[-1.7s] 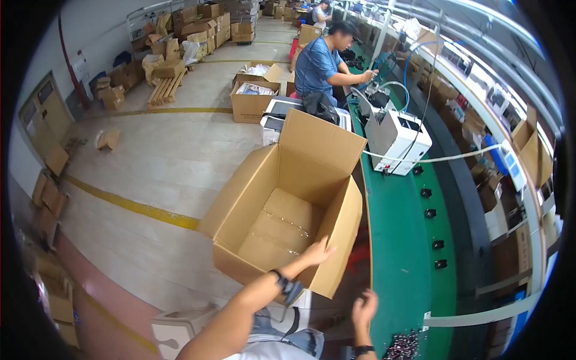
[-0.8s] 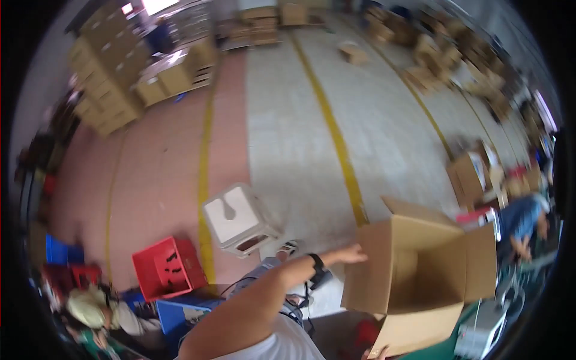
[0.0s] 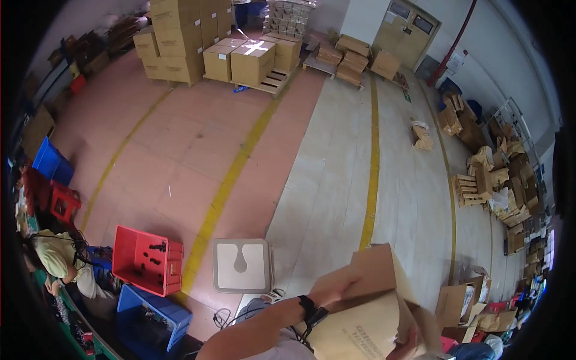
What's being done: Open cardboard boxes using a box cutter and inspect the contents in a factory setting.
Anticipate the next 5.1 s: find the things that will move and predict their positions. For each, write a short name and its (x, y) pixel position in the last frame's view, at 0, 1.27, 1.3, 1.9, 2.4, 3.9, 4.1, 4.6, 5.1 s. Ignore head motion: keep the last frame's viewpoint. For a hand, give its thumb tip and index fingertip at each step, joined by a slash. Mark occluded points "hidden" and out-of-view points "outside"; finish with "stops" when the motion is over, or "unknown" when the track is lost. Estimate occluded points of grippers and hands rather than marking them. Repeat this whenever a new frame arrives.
empty cardboard box: (373, 310) (348, 258) (352, 263) (351, 259) (351, 266) (361, 258) (367, 259) (353, 270) (351, 270)
left hand: (355, 279)/(359, 275) (321, 292)/(310, 294) (320, 293)/(309, 293) (309, 267)/(304, 258) (305, 233)/(303, 237) (328, 287)/(327, 280) (338, 314)/(348, 306) (320, 304)/(324, 289) (310, 240)/(306, 241)
right hand: (417, 328)/(413, 324) (331, 308)/(335, 307) (332, 308)/(336, 306) (321, 286)/(327, 285) (325, 312)/(321, 310) (401, 271)/(397, 280) (405, 275)/(399, 273) (385, 277)/(382, 277) (364, 286)/(372, 281)

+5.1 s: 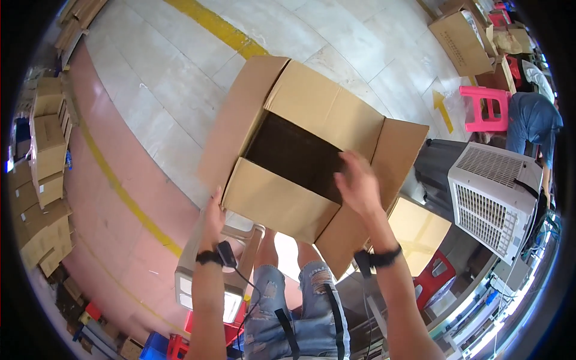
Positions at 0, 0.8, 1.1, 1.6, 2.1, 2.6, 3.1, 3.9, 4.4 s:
empty cardboard box: (301, 160) (309, 153) (307, 137) (321, 151) (333, 158) (370, 179) (353, 170) (368, 178) (394, 216)
taped cardboard box of parts: (416, 234) (416, 234) (416, 234) (416, 234) (395, 231) (403, 240) (377, 262) (351, 290) (355, 298)
left hand: (218, 189)/(221, 187) (244, 199)/(238, 176) (261, 174)/(251, 156) (299, 206)/(288, 171) (317, 211)/(330, 195) (350, 210)/(357, 194) (350, 198)/(357, 183) (361, 228)/(374, 215) (362, 243)/(377, 241)
right hand: (343, 174)/(347, 152) (338, 191)/(354, 189) (333, 187)/(340, 195) (322, 212)/(331, 216) (439, 245)/(441, 250) (425, 245)/(420, 251) (357, 299)/(347, 300) (387, 286)/(393, 290) (381, 292)/(387, 294)

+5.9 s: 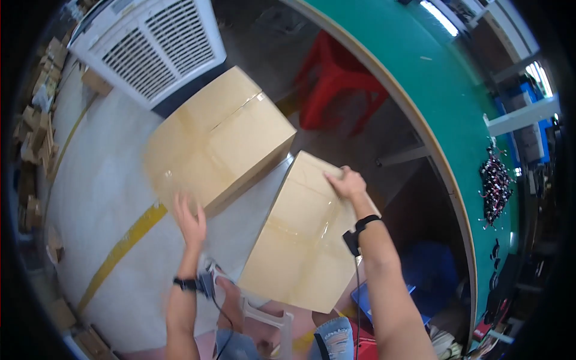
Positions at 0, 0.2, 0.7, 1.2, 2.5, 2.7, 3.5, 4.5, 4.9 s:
taped cardboard box of parts: (308, 234) (308, 232) (304, 273) (281, 276) (217, 127) (194, 132) (202, 146) (217, 113) (210, 116)
left hand: (197, 205)/(182, 192) (226, 293)/(238, 285) (242, 313)/(256, 305) (193, 339)/(207, 327) (158, 289)/(161, 281) (105, 233)/(131, 226) (117, 219)/(147, 203) (165, 142)/(186, 142) (124, 169)/(138, 165)
right hand: (326, 173)/(344, 169) (333, 171)/(344, 170) (372, 223)/(381, 231) (352, 79)/(437, 141) (155, 17)/outside (229, 38)/(247, 32) (284, 72)/(275, 84) (279, 171)/(309, 129) (316, 305)/(311, 302)

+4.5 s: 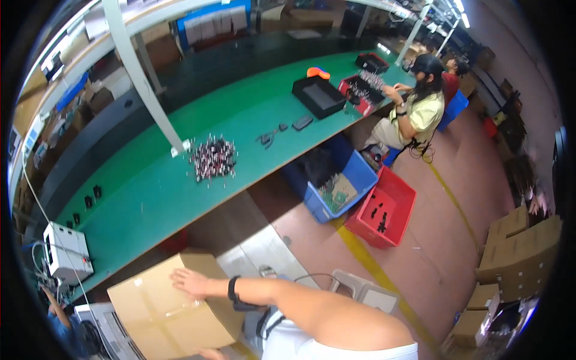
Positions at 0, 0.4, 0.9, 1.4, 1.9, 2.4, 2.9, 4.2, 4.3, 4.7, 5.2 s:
taped cardboard box of parts: (173, 308) (175, 311) (179, 318) (179, 309) (171, 312) (171, 312) (171, 312) (176, 314) (178, 308) (173, 301) (170, 301)
dark-handled cutting pliers: (267, 138) (267, 138) (267, 138) (275, 139) (280, 117) (174, 294) (152, 317) (142, 317) (131, 311) (120, 312) (118, 309)
left hand: (185, 331)/(187, 323) (195, 351)/(198, 347) (196, 358)/(199, 351) (216, 348)/(214, 355) (211, 355)/(209, 358) (179, 300)/(184, 289) (161, 322)/(174, 319) (175, 325)/(178, 328) (183, 327)/(182, 329) (183, 324)/(180, 325) (182, 323)/(179, 323)
right hand: (188, 294)/(173, 282) (270, 276)/(272, 276) (274, 141)/(279, 142) (273, 139)/(282, 137) (275, 108)/(278, 112) (168, 285)/(164, 284) (151, 317)/(156, 317) (137, 318)/(144, 318) (134, 319)/(136, 314) (126, 319)/(127, 315) (123, 317)/(124, 313)

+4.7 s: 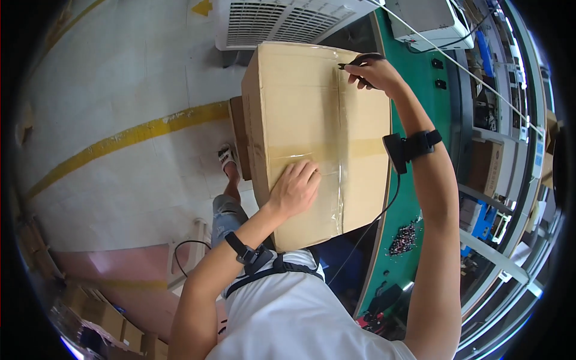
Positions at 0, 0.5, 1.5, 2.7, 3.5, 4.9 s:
taped cardboard box of parts: (322, 146) (324, 143) (321, 145) (318, 143) (317, 145) (293, 134)
dark-handled cutting pliers: (360, 66) (362, 63) (357, 71) (356, 181) (349, 250) (328, 240)
left hand: (315, 183)/(315, 177) (319, 185)/(319, 177) (318, 183)/(317, 180) (316, 181)/(315, 176) (315, 180)/(313, 177) (333, 179)/(324, 173)
right hand: (348, 66)/(349, 72) (348, 59)/(352, 67) (345, 58)/(348, 72) (348, 174)/(345, 185) (339, 246)/(339, 251) (330, 231)/(317, 234)

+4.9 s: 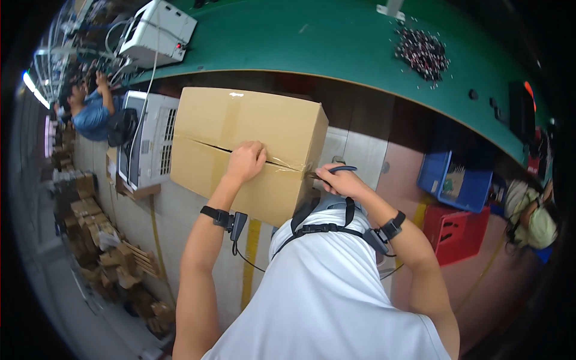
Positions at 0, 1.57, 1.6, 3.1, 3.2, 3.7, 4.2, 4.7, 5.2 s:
taped cardboard box of parts: (248, 153) (249, 152) (248, 153) (236, 165) (233, 172) (228, 179) (238, 175) stops
dark-handled cutting pliers: (329, 174) (359, 134) (355, 141) (300, 158) (301, 151) (290, 138) (300, 155) (302, 162) (302, 163)
left hand: (263, 148)/(258, 153) (246, 160)/(241, 166) (246, 161)/(240, 166) (264, 213)/(248, 215) (256, 199)/(238, 198) (255, 175)/(247, 171) (255, 171)/(247, 169) (229, 174)/(232, 179) (225, 176)/(224, 168)
right hand: (318, 167)/(320, 180) (369, 122)/(356, 132) (355, 125)/(344, 136) (293, 165)/(295, 144) (292, 153)/(292, 134) (277, 133)/(278, 124) (292, 147)/(294, 143) (294, 151)/(297, 148) (298, 151)/(298, 148)

